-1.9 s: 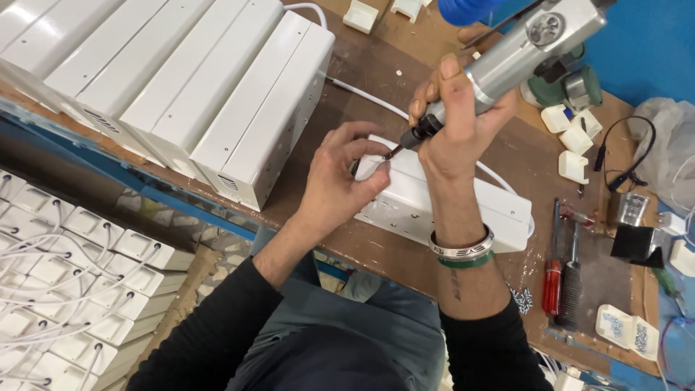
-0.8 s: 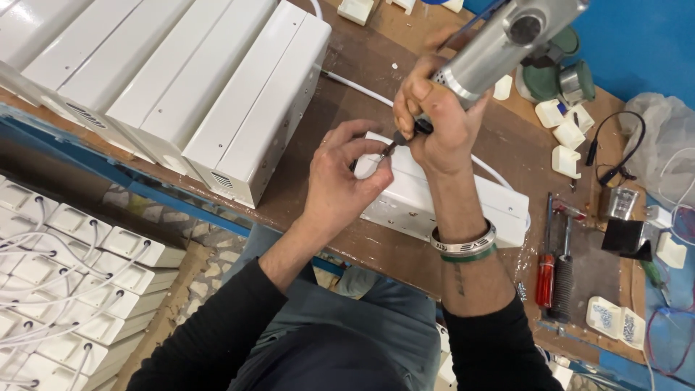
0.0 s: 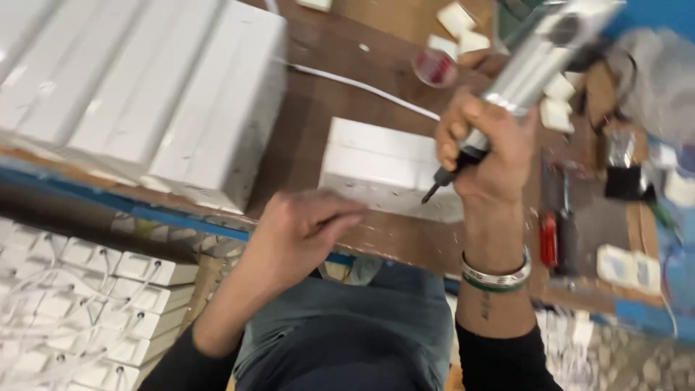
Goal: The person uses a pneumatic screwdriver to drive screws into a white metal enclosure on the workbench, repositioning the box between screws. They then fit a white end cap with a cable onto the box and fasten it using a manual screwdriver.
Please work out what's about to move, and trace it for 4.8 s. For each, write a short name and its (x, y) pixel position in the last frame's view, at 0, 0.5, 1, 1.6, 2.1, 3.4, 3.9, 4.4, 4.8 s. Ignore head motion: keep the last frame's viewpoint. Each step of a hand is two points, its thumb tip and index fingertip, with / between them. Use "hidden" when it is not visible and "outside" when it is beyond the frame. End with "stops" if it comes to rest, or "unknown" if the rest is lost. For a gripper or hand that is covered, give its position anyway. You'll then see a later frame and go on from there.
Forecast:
silver pneumatic screwdriver: (521, 81) (490, 128) (485, 129) (492, 124) (498, 122) (544, 132) (561, 184) (531, 181) (497, 189)
small screw: hidden hidden hidden hidden hidden hidden (395, 241) (383, 225) (383, 227)
left hand: (361, 221)/(363, 210) (444, 317)/(449, 309) (639, 310)/(645, 308) (517, 259)/(526, 248) (512, 251)/(513, 247) (418, 244)/(427, 237) (387, 250)/(395, 232) (376, 235)/(383, 222) (376, 237)/(382, 224)
right hand: (475, 105)/(478, 84) (470, 163)/(469, 133) (471, 169)/(465, 132) (476, 162)/(472, 133) (478, 160)/(478, 126) (511, 143)/(502, 131) (553, 175)/(552, 140) (636, 195)/(506, 160) (590, 187)/(471, 174)

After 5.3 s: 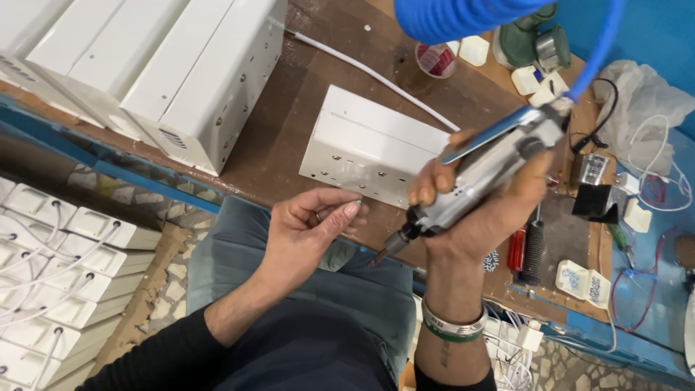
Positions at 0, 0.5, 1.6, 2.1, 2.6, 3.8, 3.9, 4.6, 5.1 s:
silver pneumatic screwdriver: (483, 174) (471, 164) (413, 174) (518, 204) (522, 180) (501, 168) (500, 168) (481, 12) (461, 6)
white metal enclosure with cable: (386, 150) (386, 150) (386, 150) (386, 150) (386, 150) (386, 150) (386, 150) (410, 162) (414, 165)
small screw: (358, 201) hidden hidden hidden (324, 225) (352, 220) (346, 218) (353, 109) (351, 108)
left hand: (350, 211)/(357, 198) (331, 199)/(347, 184) (390, 196)/(374, 184) (312, 227)/(329, 215) (317, 232)/(341, 209) (344, 230)/(348, 214) (345, 227)/(347, 204) (361, 129)/(338, 70) (359, 116)/(336, 73)
right hand: (553, 167)/(454, 153) (441, 155)/(444, 137) (389, 185)/(418, 166) (517, 182)/(507, 184) (521, 186)/(510, 161) (474, 164)/(469, 117) (470, 164)/(468, 119) (430, 9)/outside (387, 26)/outside

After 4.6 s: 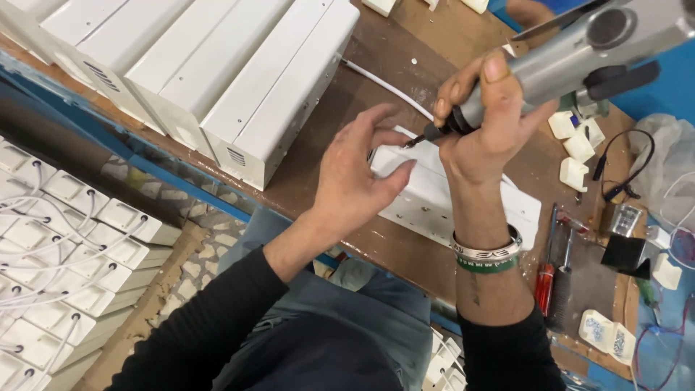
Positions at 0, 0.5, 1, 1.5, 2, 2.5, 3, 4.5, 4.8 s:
silver pneumatic screwdriver: (548, 71) (529, 63) (530, 64) (522, 58) (520, 50) (514, 53) (503, 55) (591, 103) (529, 120)
white metal enclosure with cable: (445, 195) (447, 194) (442, 188) (441, 187) (442, 185) (440, 185) (442, 187) (451, 196) (484, 188)
small screw: (404, 146) (402, 143) (398, 141) (399, 142) (397, 140) (396, 141) (398, 138) (426, 145) (426, 145)
left hand: (407, 163)/(394, 107) (407, 150)/(390, 108) (404, 149)/(388, 104) (405, 150)/(385, 102) (405, 150)/(384, 100) (406, 150)/(385, 99) (406, 154)/(387, 100) (395, 140)/(397, 126) (429, 140)/(432, 114)
right hand: (499, 63)/(502, 52) (452, 74)/(482, 30) (448, 77)/(477, 39) (444, 76)/(462, 47) (444, 78)/(462, 54) (436, 77)/(456, 60) (435, 78)/(450, 48) (520, 112)/(540, 80) (486, 137)/(478, 120)

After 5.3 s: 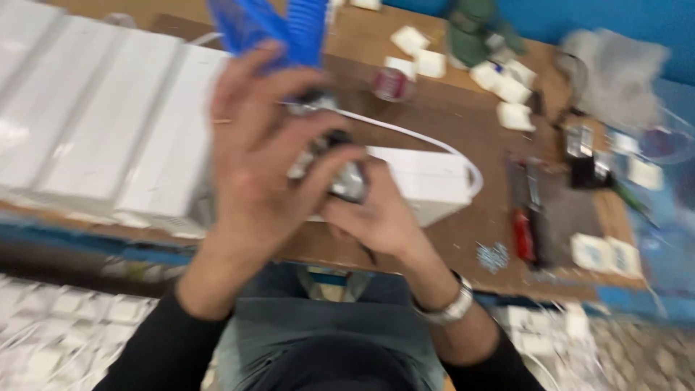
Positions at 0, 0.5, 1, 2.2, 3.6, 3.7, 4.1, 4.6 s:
silver pneumatic screwdriver: (331, 157) (399, 56) (373, 54) (479, 81) (470, 124) (480, 121) (499, 133) (481, 148)
left hand: (359, 157)/(336, 124) (352, 181)/(337, 154) (343, 177)/(329, 155) (322, 172)/(320, 163) (502, 259)/(506, 250) (508, 258)/(514, 245) (486, 255)/(492, 243) (398, 288)/(395, 282)
right hand: (327, 207)/(323, 196) (355, 76)/(361, 50) (329, 76)/(338, 68) (434, 105)/(438, 72) (456, 158)/(463, 132) (461, 157)/(470, 125) (476, 151)/(475, 134) (530, 114)/(448, 135)

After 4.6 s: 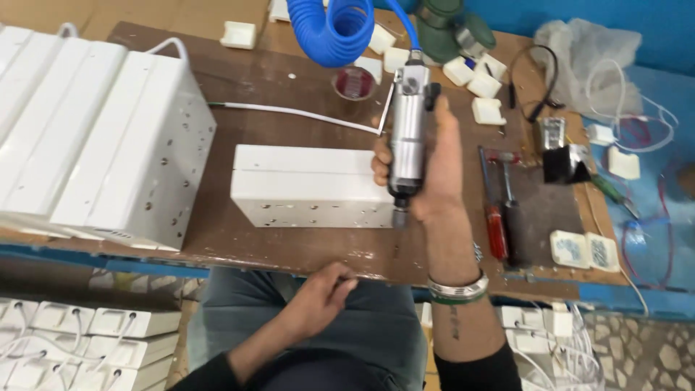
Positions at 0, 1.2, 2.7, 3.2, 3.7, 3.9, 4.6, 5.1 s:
silver pneumatic screwdriver: (408, 136) (414, 138) (376, 160) (328, 85) (307, 48) (303, 45) (302, 45) (314, 47)
small screw: hidden hidden (301, 240) (265, 181) (250, 158) (262, 160) stops
left hand: (352, 284)/(349, 280) (324, 278)/(322, 278) (280, 256)/(281, 239) (267, 190)/(232, 146) (268, 168)/(225, 127) (264, 164)/(227, 129) (266, 159)/(224, 123) (263, 158)/(220, 123)
right hand: (450, 99)/(376, 125) (449, 89)/(382, 126) (371, 135)/(353, 137) (259, 92)/(273, 71) (251, 53)/(255, 36) (246, 55)/(251, 40) (248, 52)/(253, 41) (259, 69)/(266, 49)

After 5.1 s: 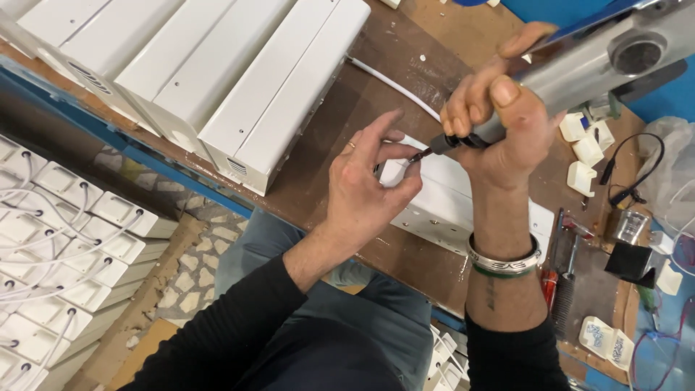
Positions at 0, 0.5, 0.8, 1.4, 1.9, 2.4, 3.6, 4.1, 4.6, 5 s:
silver pneumatic screwdriver: (565, 85) (554, 88) (577, 91) (640, 285) (509, 212) stops
white metal enclosure with cable: (456, 204) (456, 203) (456, 209) (458, 211) (458, 245) (409, 243) (425, 211) (430, 212) (430, 201) (435, 204)
small screw: (410, 161) (410, 159) (416, 165) (417, 167) (412, 223) hidden hidden hidden hidden hidden
left hand: (414, 163)/(397, 111) (416, 166)/(399, 113) (418, 175)/(395, 113) (411, 150)/(415, 140) (401, 201)/(404, 177) (351, 206)/(344, 193) (377, 228)/(383, 152) (409, 214)/(393, 135) (410, 179)/(390, 123) (406, 154)/(401, 124)
right hand: (503, 86)/(510, 61) (489, 102)/(497, 75) (534, 88)/(553, 46) (624, 270)/(628, 275) (537, 236)/(574, 217) (528, 262)/(494, 270) (453, 269)/(506, 250) (461, 270)/(513, 246) (475, 276)/(517, 245) (488, 290)/(533, 255)

